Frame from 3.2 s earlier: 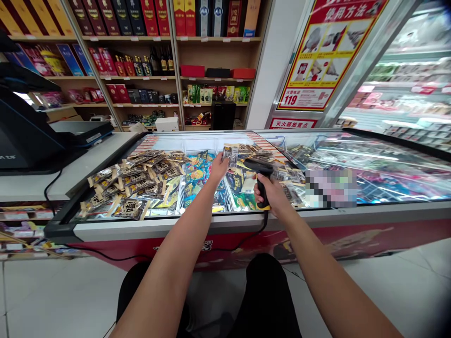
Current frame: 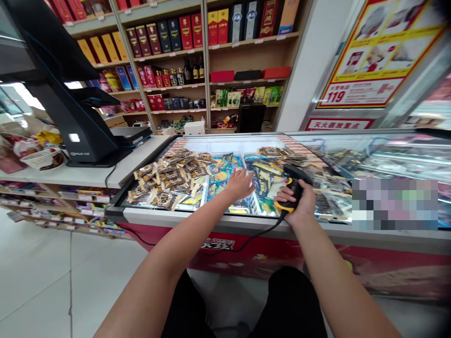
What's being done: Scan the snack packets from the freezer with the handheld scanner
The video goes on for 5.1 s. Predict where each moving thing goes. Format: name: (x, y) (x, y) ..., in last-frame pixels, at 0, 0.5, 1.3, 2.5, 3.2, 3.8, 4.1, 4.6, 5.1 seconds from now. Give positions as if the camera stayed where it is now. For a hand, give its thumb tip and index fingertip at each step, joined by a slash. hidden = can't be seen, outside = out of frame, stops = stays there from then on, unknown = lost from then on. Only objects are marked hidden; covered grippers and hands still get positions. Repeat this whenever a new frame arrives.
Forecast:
black and yellow barcode scanner: (295, 186) (384, 196) (369, 193) (272, 175) (276, 175) (282, 173) (329, 176) (342, 186) (343, 185)
brown and gold snack packet: hidden hidden (272, 173) (239, 161) (232, 160) (209, 160) stops
left hand: (254, 184)/(253, 175) (336, 204)/(313, 182) (275, 171)/(264, 171) (241, 162)/(239, 157) (230, 166)/(233, 159) (212, 172)/(214, 164) (256, 186)/(257, 176) (316, 198)/(310, 184) (270, 194)/(272, 185)
right hand: (296, 179)/(291, 182) (404, 198)/(389, 189) (382, 193)/(370, 186) (271, 166)/(265, 175) (275, 166)/(270, 174) (283, 164)/(277, 171) (333, 169)/(323, 173) (352, 180)/(342, 182) (349, 178)/(343, 181)

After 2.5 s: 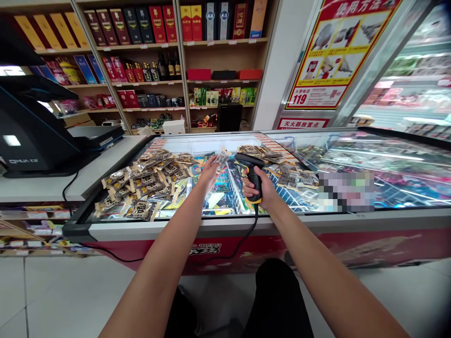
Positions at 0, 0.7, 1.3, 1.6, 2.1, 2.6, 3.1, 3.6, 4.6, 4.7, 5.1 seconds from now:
black and yellow barcode scanner: (253, 174) (257, 173) (262, 171) (302, 172) (313, 180) (314, 180) (294, 180) (253, 180) (260, 182) stops
brown and gold snack packet: (221, 161) (214, 160) (190, 161) (187, 159) (187, 159) (187, 159) (187, 159) (187, 159) hidden hidden hidden
brown and gold snack packet: hidden hidden hidden hidden hidden (249, 185) (224, 160) (223, 156) (222, 156) (211, 157) (179, 190)
left hand: (223, 162)/(221, 157) (212, 167)/(215, 160) (194, 174)/(195, 166) (239, 185)/(239, 175) (292, 193)/(286, 179) (252, 192)/(253, 183) (232, 163)/(226, 160) (222, 158)/(223, 157) (219, 159)/(221, 155) (210, 161)/(212, 158) (172, 198)/(178, 191)
right hand: (252, 166)/(247, 174) (255, 165)/(251, 173) (263, 163)/(258, 169) (306, 166)/(297, 169) (320, 174)/(312, 176) (318, 173)/(313, 176) (292, 173)/(287, 177) (253, 172)/(249, 182) (259, 172)/(253, 181) stops

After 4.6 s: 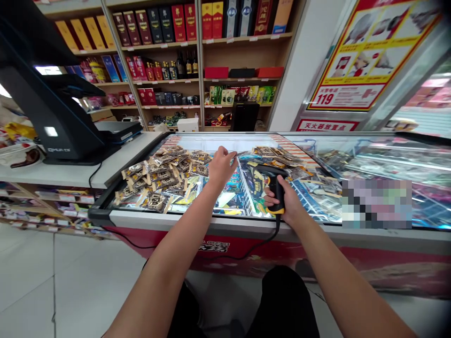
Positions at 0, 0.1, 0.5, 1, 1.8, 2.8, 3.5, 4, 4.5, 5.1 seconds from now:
black and yellow barcode scanner: (275, 185) (274, 184) (274, 186) (304, 181) (329, 190) (261, 174) (262, 177) (265, 177) (265, 178) (316, 184)
brown and gold snack packet: (236, 156) (225, 156) (192, 186) (192, 186) (192, 186) (192, 186) (192, 186) (192, 186) hidden hidden
orange-edged snack packet: hidden hidden hidden hidden (285, 185) (229, 161) (232, 160) (231, 152) (189, 180) (188, 189)
left hand: (233, 158)/(235, 155) (223, 159)/(226, 157) (184, 193)/(190, 187) (237, 202)/(237, 194) (292, 191)/(287, 183) (232, 161)/(224, 152) (235, 163)/(231, 155) (226, 161)/(226, 155) (194, 188)/(199, 177) (274, 182)/(262, 167)
right hand: (275, 174)/(267, 183) (275, 174)/(268, 183) (274, 174)/(268, 183) (310, 173)/(301, 177) (329, 181)/(327, 185) (262, 167)/(255, 173) (263, 168)/(256, 177) (266, 167)/(259, 176) (266, 167)/(260, 174) (315, 175)/(311, 177)

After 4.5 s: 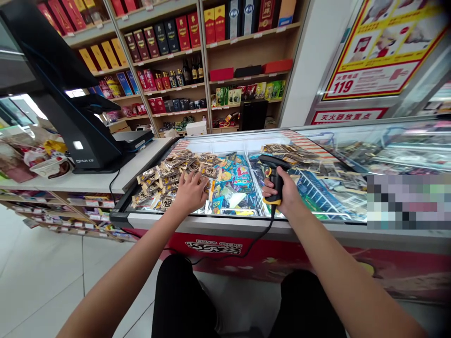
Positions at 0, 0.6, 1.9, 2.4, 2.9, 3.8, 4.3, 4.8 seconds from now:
black and yellow barcode scanner: (276, 177) (333, 181) (268, 173) (268, 181) (267, 180) (288, 176) (343, 184) (337, 183)
orange-edged snack packet: hidden hidden (228, 153) (228, 154) (225, 160) (218, 171) (222, 186) (222, 186)
brown and gold snack packet: hidden hidden hidden hidden hidden hidden (289, 164) (267, 163)
left hand: (204, 190)/(208, 179) (286, 181)/(273, 165) (225, 155)/(222, 151) (226, 155)/(224, 154) unknown
right hand: (275, 165)/(269, 174) (331, 171)/(328, 174) (267, 165)/(264, 175) (265, 171)/(261, 180) (267, 170)/(262, 179) (288, 166)/(282, 173) (344, 173)/(339, 181) (336, 173)/(331, 180)

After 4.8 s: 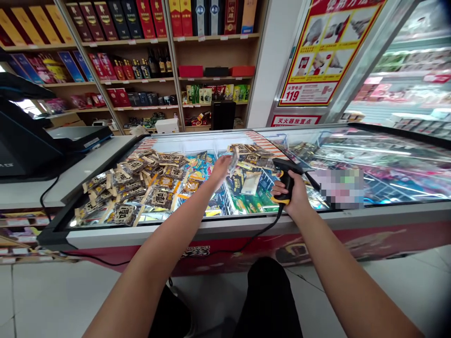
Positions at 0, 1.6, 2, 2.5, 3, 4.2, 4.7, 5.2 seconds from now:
black and yellow barcode scanner: (286, 178) (238, 184) (239, 185) (247, 182) (297, 182) (285, 182) (232, 172) (227, 179)
brown and gold snack packet: (232, 162) (205, 153) (176, 164) hidden hidden hidden hidden hidden
brown and gold snack packet: hidden hidden hidden hidden hidden (219, 164) (198, 148) (203, 152)
left hand: (232, 159)/(235, 156) (203, 151)/(204, 146) (175, 166)/(180, 156) (172, 182)/(177, 173) (258, 178)/(246, 162) (216, 165)/(217, 163) (199, 155)/(194, 147) unknown
right hand: (285, 170)/(282, 176) (236, 177)/(233, 185) (236, 175)/(234, 184) (246, 173)/(242, 180) (300, 177)/(294, 177) (282, 176)/(278, 178) (231, 166)/(227, 172) (228, 171)/(223, 178)

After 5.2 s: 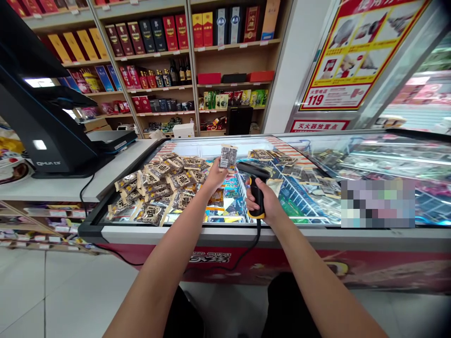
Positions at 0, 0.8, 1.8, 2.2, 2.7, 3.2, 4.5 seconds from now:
black and yellow barcode scanner: (255, 186) (263, 183) (336, 175) (339, 176) (336, 176) (295, 178) (267, 186)
brown and gold snack packet: (226, 157) (235, 163) (208, 172) (208, 172) (208, 172) hidden hidden
brown and gold snack packet: hidden hidden hidden hidden (274, 174) (227, 157) hidden
right hand: (257, 178)/(249, 184) (266, 174)/(258, 182) (341, 169)/(331, 170) (351, 173)/(336, 172) (347, 174)/(332, 172) (294, 169)/(287, 174) (268, 177)/(260, 185)

